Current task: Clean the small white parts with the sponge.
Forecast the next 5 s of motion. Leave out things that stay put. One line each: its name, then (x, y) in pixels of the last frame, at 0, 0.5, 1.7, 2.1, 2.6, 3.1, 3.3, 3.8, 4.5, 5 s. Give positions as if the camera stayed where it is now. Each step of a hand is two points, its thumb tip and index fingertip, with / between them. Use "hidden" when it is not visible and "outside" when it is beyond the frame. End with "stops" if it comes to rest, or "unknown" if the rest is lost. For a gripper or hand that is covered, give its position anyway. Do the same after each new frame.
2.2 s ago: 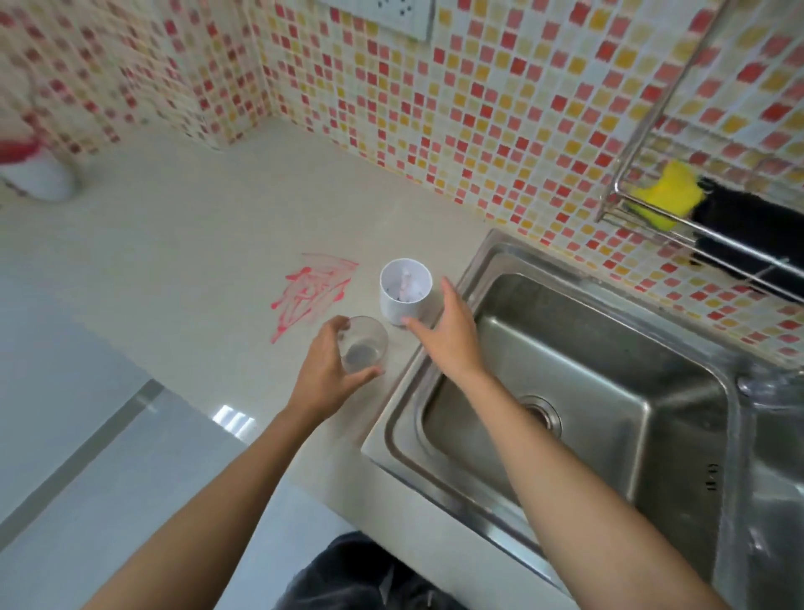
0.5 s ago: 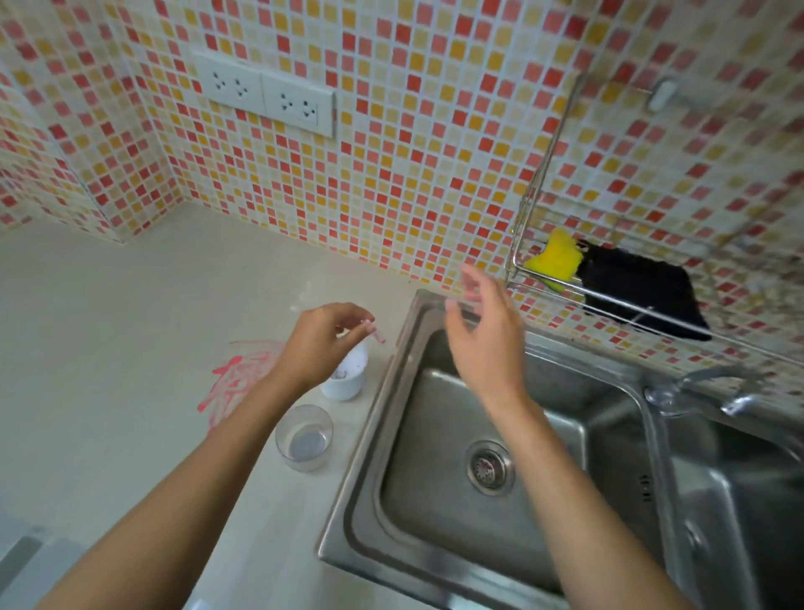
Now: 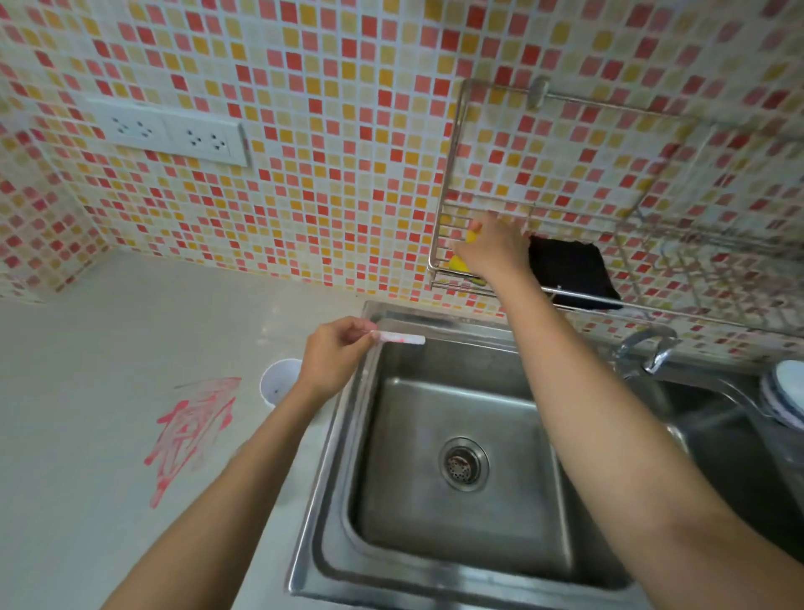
small white tube: (400, 337) (430, 353) (488, 453) (497, 414) (502, 399) (509, 399) (530, 415) (516, 414) (504, 399) (501, 390)
yellow and green sponge: (462, 255) (482, 303) (500, 448) (508, 410) (521, 391) (523, 400) (542, 414) (536, 406) (518, 407) (519, 394)
left hand: (376, 333)/(375, 332) (407, 357)/(410, 362) (475, 448)/(480, 457) (493, 420)/(491, 415) (501, 400)/(499, 400) (508, 389)/(512, 410) (515, 398)/(517, 425) (515, 418)/(509, 416) (503, 392)/(510, 420) (489, 373)/(496, 398)
right hand: (459, 245)/(468, 233) (476, 307)/(476, 274) (504, 463)/(494, 437) (517, 418)/(503, 395) (529, 411)/(517, 381) (531, 425)/(525, 393) (537, 426)/(538, 400) (537, 420)/(531, 393) (527, 429)/(518, 398) (522, 410)/(521, 378)

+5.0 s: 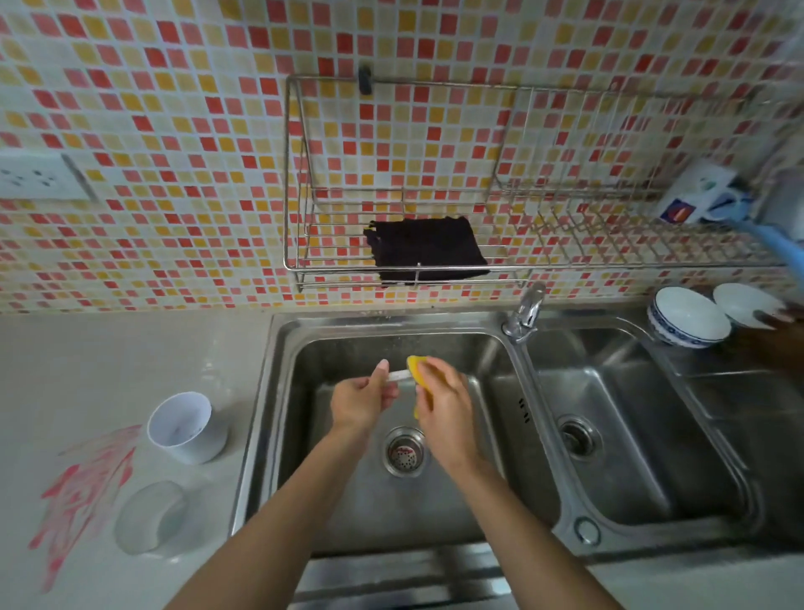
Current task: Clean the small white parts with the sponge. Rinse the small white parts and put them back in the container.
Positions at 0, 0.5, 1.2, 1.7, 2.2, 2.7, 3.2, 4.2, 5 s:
small white tube: (398, 375) (405, 379) (505, 367) (521, 353) (519, 347) (525, 351) (455, 375) (442, 392) (424, 407)
yellow and green sponge: (417, 375) (424, 387) (524, 357) (523, 365) (522, 363) (541, 399) (504, 386) (520, 362) (502, 408)
left hand: (383, 361)/(395, 384) (399, 370)/(399, 388) (510, 365)/(509, 363) (527, 352)/(525, 346) (524, 346)/(520, 342) (527, 348)/(525, 341) (454, 372)/(452, 363) (437, 387)/(435, 382) (429, 411)/(428, 401)
right hand: (421, 389)/(415, 359) (430, 405)/(424, 375) (527, 355)/(537, 329) (517, 360)/(530, 325) (514, 357)/(528, 324) (541, 380)/(535, 366) (493, 370)/(492, 363) (510, 339)/(507, 332) (498, 411)/(489, 412)

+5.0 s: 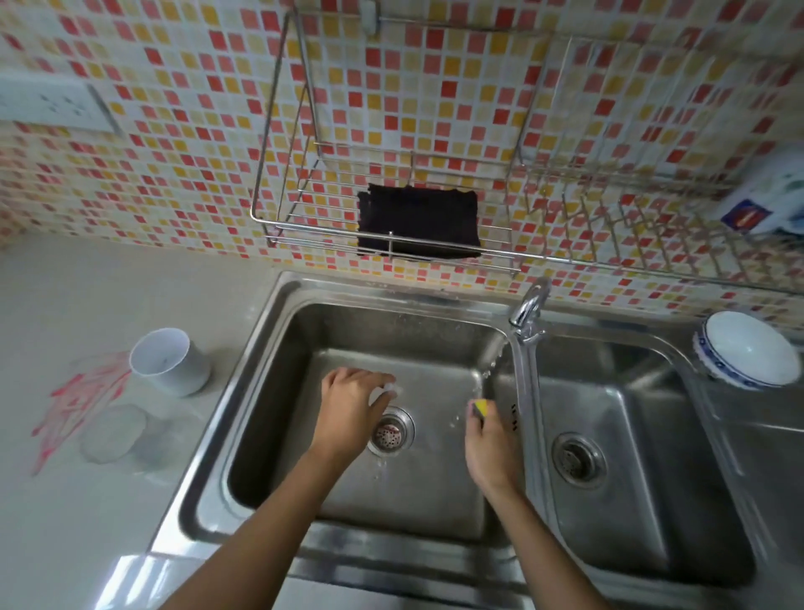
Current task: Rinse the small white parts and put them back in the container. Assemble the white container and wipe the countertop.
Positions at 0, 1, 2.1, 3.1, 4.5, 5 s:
white container shell: (170, 361) (170, 361) (166, 357) (168, 358) (137, 388) (137, 387)
small white tube: (388, 389) (156, 310) (153, 345) hidden hidden hidden
yellow and green sponge: (481, 407) (319, 200) (334, 205) stops
left hand: (393, 393)/(395, 384) (151, 298)/(158, 295) (147, 340)/(158, 337) (135, 346)/(164, 326) (143, 423)/(137, 364) (149, 422)/(148, 374)
right hand: (473, 410)/(466, 409) (305, 184)/(313, 215) (137, 388)/(176, 338) (136, 388)/(178, 336) (113, 384)/(140, 348) (107, 386)/(142, 357)

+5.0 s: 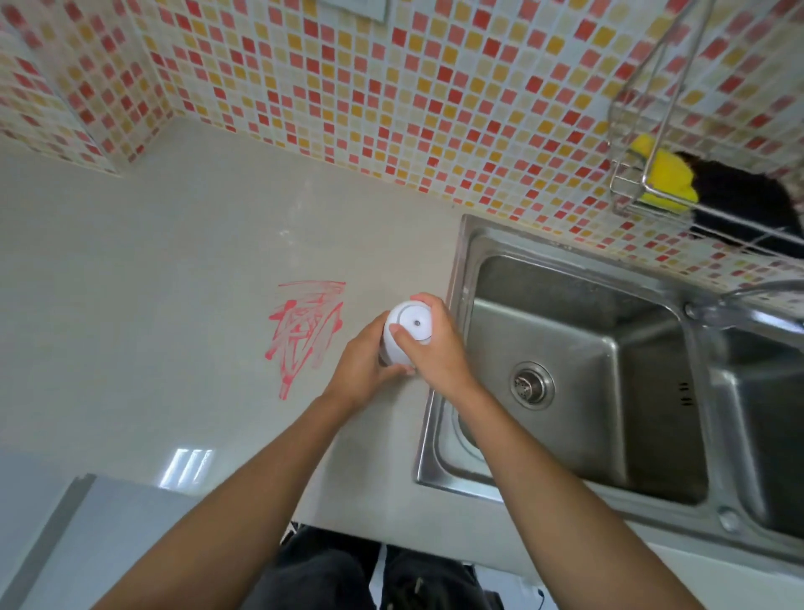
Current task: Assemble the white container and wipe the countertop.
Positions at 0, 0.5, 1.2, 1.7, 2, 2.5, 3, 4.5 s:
white container shell: (407, 331) (411, 335) (411, 335) (411, 335) (411, 335) (411, 335) (413, 334) (189, 228)
black cloth: (744, 208) (744, 208) (744, 208) (746, 206) (750, 201) outside (429, 396) (347, 232)
left hand: (419, 366)/(407, 317) (372, 326)/(362, 275) (728, 235)/(725, 166) (715, 235)/(724, 163) (714, 237)/(718, 167) (561, 297)/(533, 230) (433, 371)/(412, 311) (229, 256)/(172, 208)
right hand: (392, 328)/(409, 300) (490, 347)/(503, 321) (797, 208)/outside (714, 214)/(713, 175) (740, 207)/(720, 183) outside (417, 412)/(418, 396) (309, 230)/(332, 208)

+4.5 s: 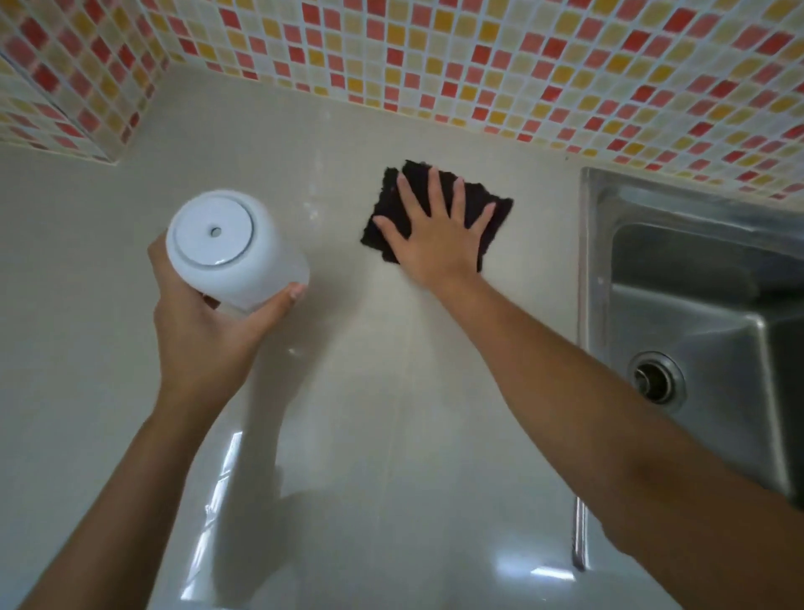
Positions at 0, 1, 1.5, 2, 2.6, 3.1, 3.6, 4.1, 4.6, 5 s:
white container shell: (231, 249) (223, 176) (229, 221) (227, 216) (239, 222) (268, 234) (281, 248) (253, 234) (254, 227) (331, 232)
black cloth: (436, 215) (348, 462) (499, 232) (479, 269) (451, 435) (351, 444) (399, 220) (530, 288) (445, 242) (443, 440)
left hand: (297, 287)/(200, 219) (288, 217)/(189, 153) (293, 259)/(199, 203) (296, 259)/(196, 198) (317, 272)/(208, 209) (340, 277)/(231, 213) (353, 283)/(248, 219) (332, 262)/(236, 217) (326, 257)/(213, 201) (388, 268)/(291, 205)
right hand: (382, 217)/(406, 180) (300, 510)/(299, 430) (456, 235)/(485, 200) (427, 276)/(454, 233) (405, 454)/(428, 388) (298, 474)/(317, 401) (348, 237)/(372, 188) (491, 290)/(516, 249) (392, 244)/(425, 204) (392, 466)/(417, 395)

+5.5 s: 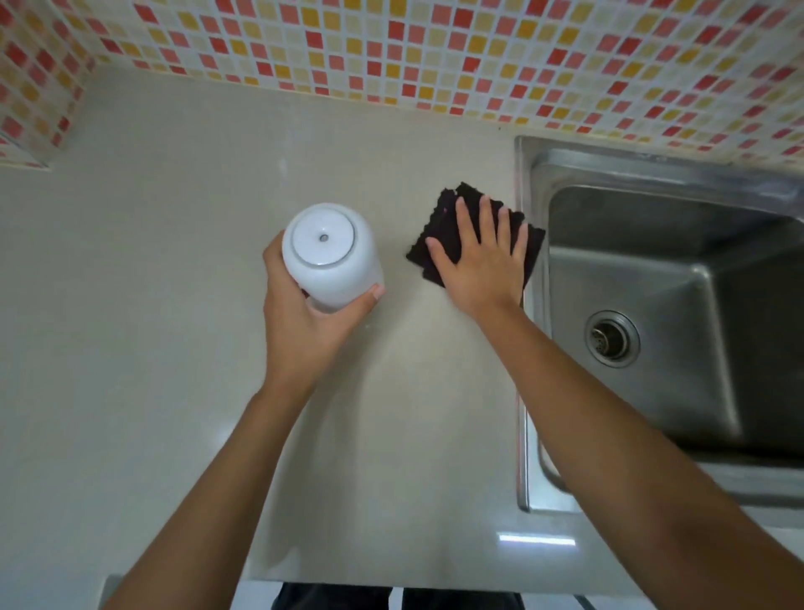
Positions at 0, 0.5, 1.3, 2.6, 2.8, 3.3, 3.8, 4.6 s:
white container shell: (332, 254) (363, 275) stops
black cloth: (475, 239) (473, 369) (485, 389) outside outside outside outside outside
left hand: (381, 288)/(302, 228) (403, 311)/(343, 245) (477, 338)/(470, 286) outside outside outside outside outside
right hand: (437, 243)/(465, 208) (436, 379)/(461, 330) (530, 367)/(538, 378) outside outside outside outside outside

